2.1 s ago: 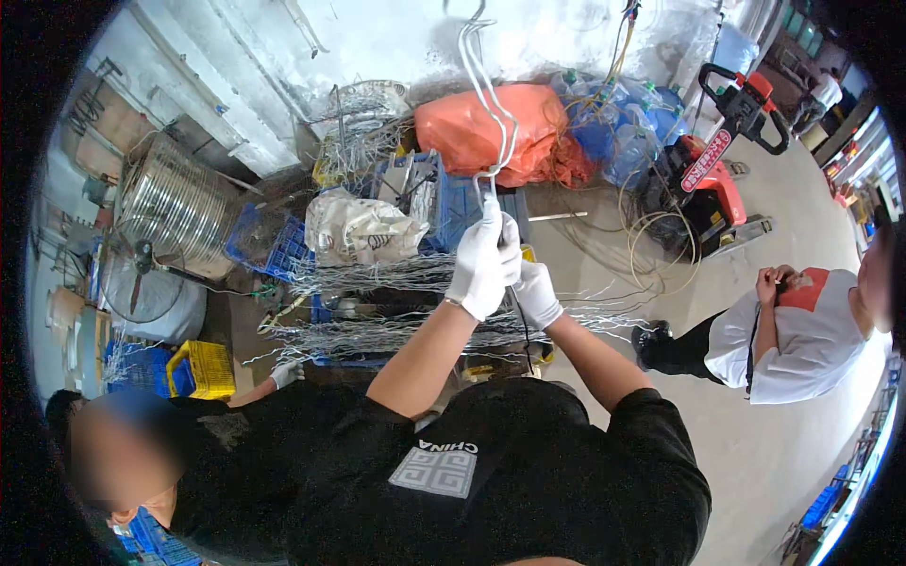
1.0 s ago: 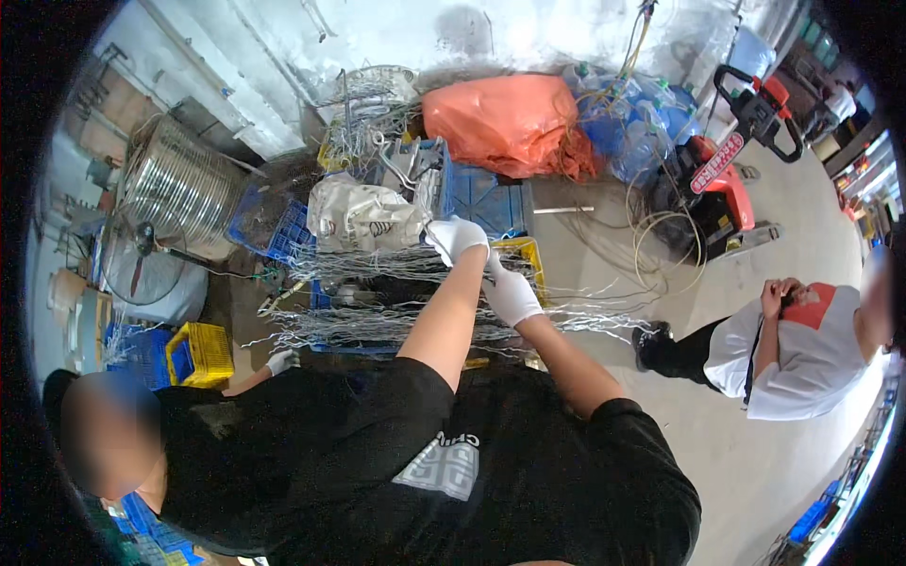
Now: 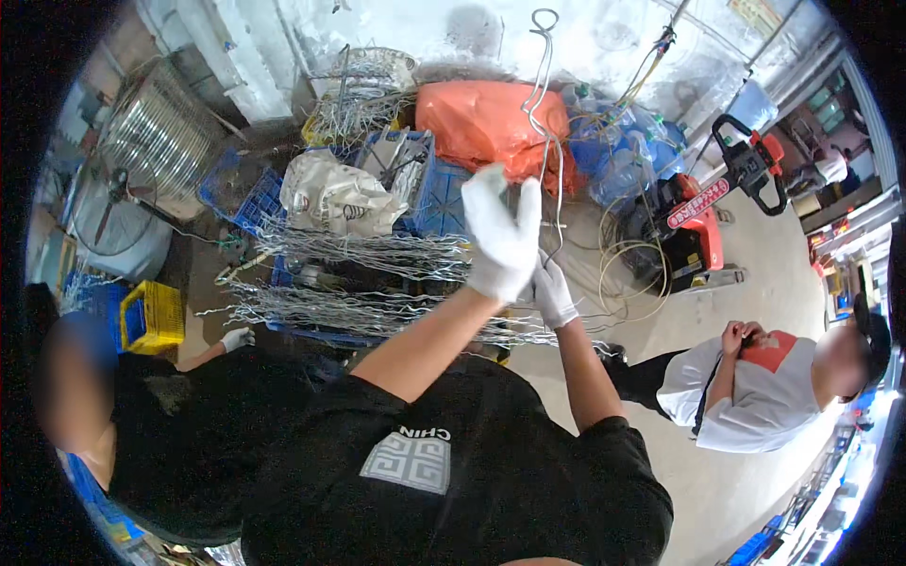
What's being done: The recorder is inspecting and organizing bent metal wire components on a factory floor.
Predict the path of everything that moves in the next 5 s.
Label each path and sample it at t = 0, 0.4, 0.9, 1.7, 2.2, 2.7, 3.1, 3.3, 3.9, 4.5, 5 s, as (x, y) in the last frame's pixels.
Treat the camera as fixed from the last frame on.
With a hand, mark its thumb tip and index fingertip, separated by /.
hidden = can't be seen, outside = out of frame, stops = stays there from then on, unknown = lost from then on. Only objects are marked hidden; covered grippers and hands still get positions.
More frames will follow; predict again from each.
long bent silver wire with black tip: (535, 116) (496, 116) (445, 132) (416, 143) (483, 178) (533, 71) (487, 159) (473, 169) (415, 193) (377, 238) (385, 267)
left hand: (530, 190)/(523, 188) (526, 177)/(505, 192) (478, 179)/(456, 183) (469, 186)/(481, 175) (498, 240)/(500, 233) (494, 154)/(475, 166) (396, 132)/(357, 128) (358, 137)/(319, 145) (354, 119)/(322, 120) (311, 158)/(292, 159) (315, 199)/(311, 194)
right hand: (530, 255)/(519, 239) (548, 263)/(535, 262) (524, 257)/(528, 264) (528, 250)/(526, 264) (493, 235)/(491, 258) (586, 168)/(590, 192) (610, 198)/(615, 221) (606, 199)/(607, 224) (469, 255)/(476, 262) (462, 305)/(481, 317) (480, 339)/(495, 352)

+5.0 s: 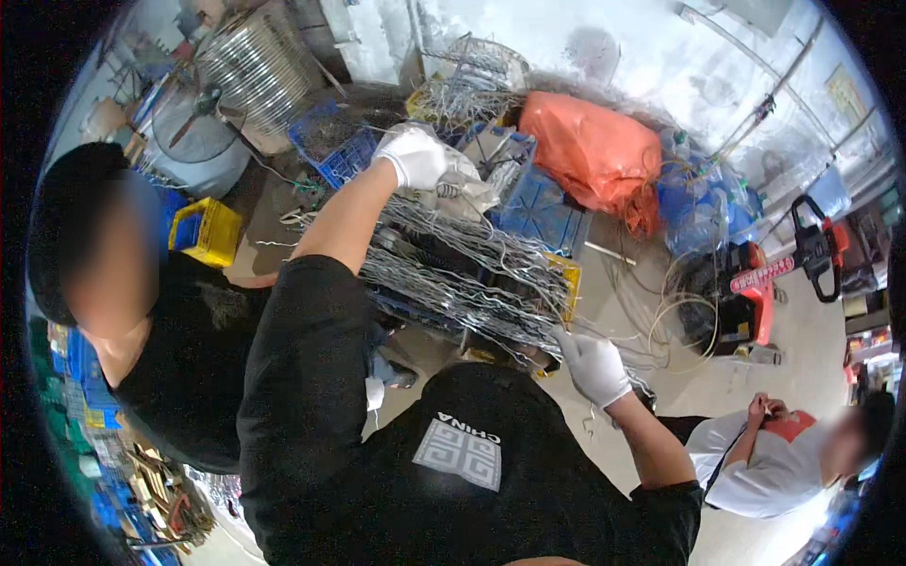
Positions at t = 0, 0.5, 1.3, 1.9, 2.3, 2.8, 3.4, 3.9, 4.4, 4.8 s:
long bent silver wire with black tip: (488, 248) (490, 271) (515, 287) (497, 301) (524, 310) (528, 331) (483, 319) hidden hidden hidden
left hand: (432, 166)/(428, 160) (438, 142)/(428, 137) (381, 112)/(345, 109) (393, 136)/(358, 138) (431, 185)/(402, 186) (387, 186)/(358, 186) (326, 206)/(310, 197) (416, 389)/(412, 383) (410, 413)/(409, 421) (409, 399)/(413, 408)
right hand: (560, 339)/(567, 356) (528, 358)/(541, 372) (566, 352)/(563, 366) (606, 417)/(610, 423) (653, 480)/(654, 483) (693, 454)/(693, 451) (686, 432)/(686, 429) (534, 371)/(545, 375) (547, 353)/(557, 357) (553, 353)/(560, 354)

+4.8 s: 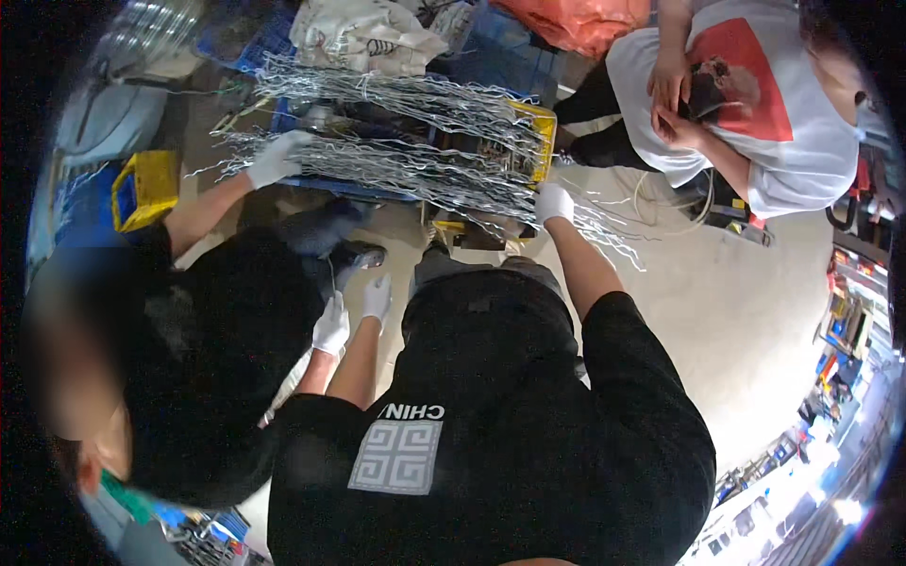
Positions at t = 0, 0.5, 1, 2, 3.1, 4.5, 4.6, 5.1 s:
wavy silver wire with black tip: (336, 310) (336, 310) (336, 310) (336, 310) (336, 310) (414, 226) stops
left hand: (384, 276)/(391, 284) (433, 362)/(433, 362) (427, 318)/(427, 315) (480, 381)/(475, 378) (474, 333)/(475, 335) (495, 255)/(511, 259) (502, 258)/(517, 262) (498, 248)/(514, 254)
right hand: (533, 194)/(540, 195) (558, 215)/(566, 211) (596, 302)/(594, 312) (618, 296)/(612, 302) (614, 276)/(608, 279) (562, 278)/(551, 283) (533, 268)/(526, 274) (528, 263)/(534, 282)

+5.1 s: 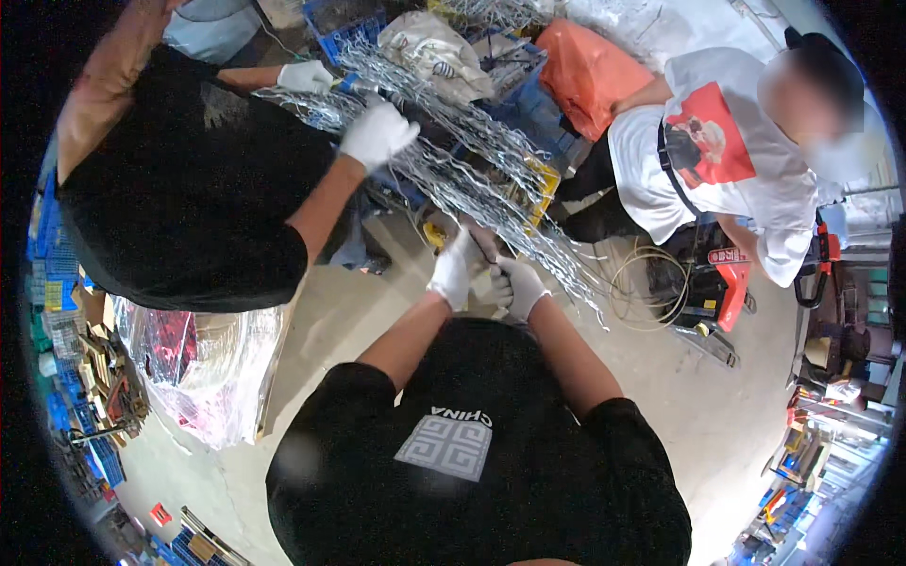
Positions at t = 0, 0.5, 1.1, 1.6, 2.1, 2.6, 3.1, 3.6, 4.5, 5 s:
wavy silver wire with black tip: (415, 184) (408, 181) (406, 179) (413, 181) (419, 190) (411, 184) (405, 189) (417, 201) (422, 217) (426, 212)
left hand: (476, 228)/(488, 240) (457, 220)/(473, 246) (453, 221)/(468, 249) (448, 215)/(465, 240) (456, 218)/(469, 246) (460, 222)/(476, 251) (469, 226)/(486, 253) (480, 245)/(500, 274) (485, 262)/(508, 281) (499, 252)/(519, 269)
right hand: (498, 257)/(498, 274) (506, 268)/(511, 284) (503, 271)/(503, 292) (499, 261)/(499, 285) (495, 271)/(502, 292) (514, 277)/(506, 291) (518, 293)/(519, 308) (532, 296)/(531, 310) (569, 310)/(558, 324) (588, 378)/(578, 389)

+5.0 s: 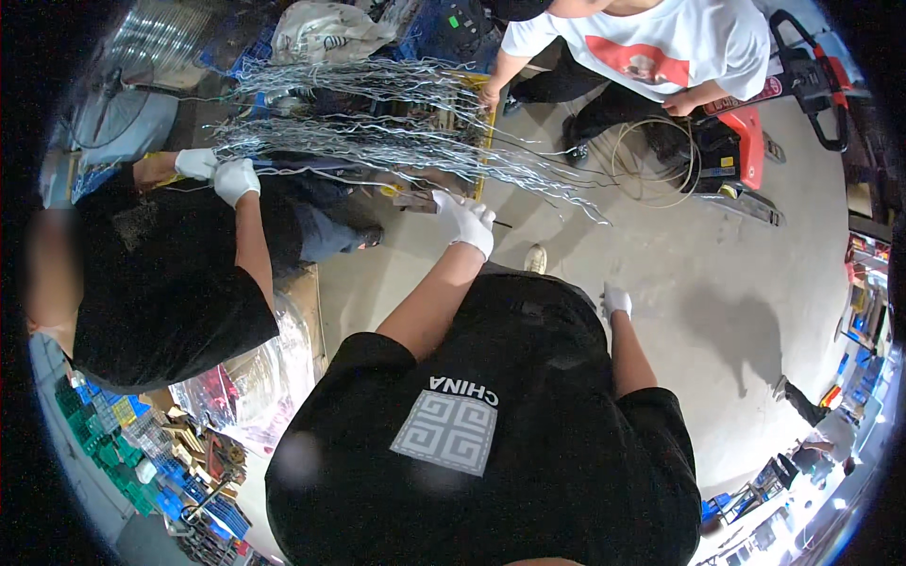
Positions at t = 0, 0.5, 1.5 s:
wavy silver wire with black tip: (361, 183) (380, 177) (366, 182)
left hand: (435, 192)/(459, 202) (462, 185)/(480, 195) (494, 197)/(503, 221)
right hand: (606, 283)/(598, 297) (595, 304)/(596, 315) (596, 301)/(600, 311)

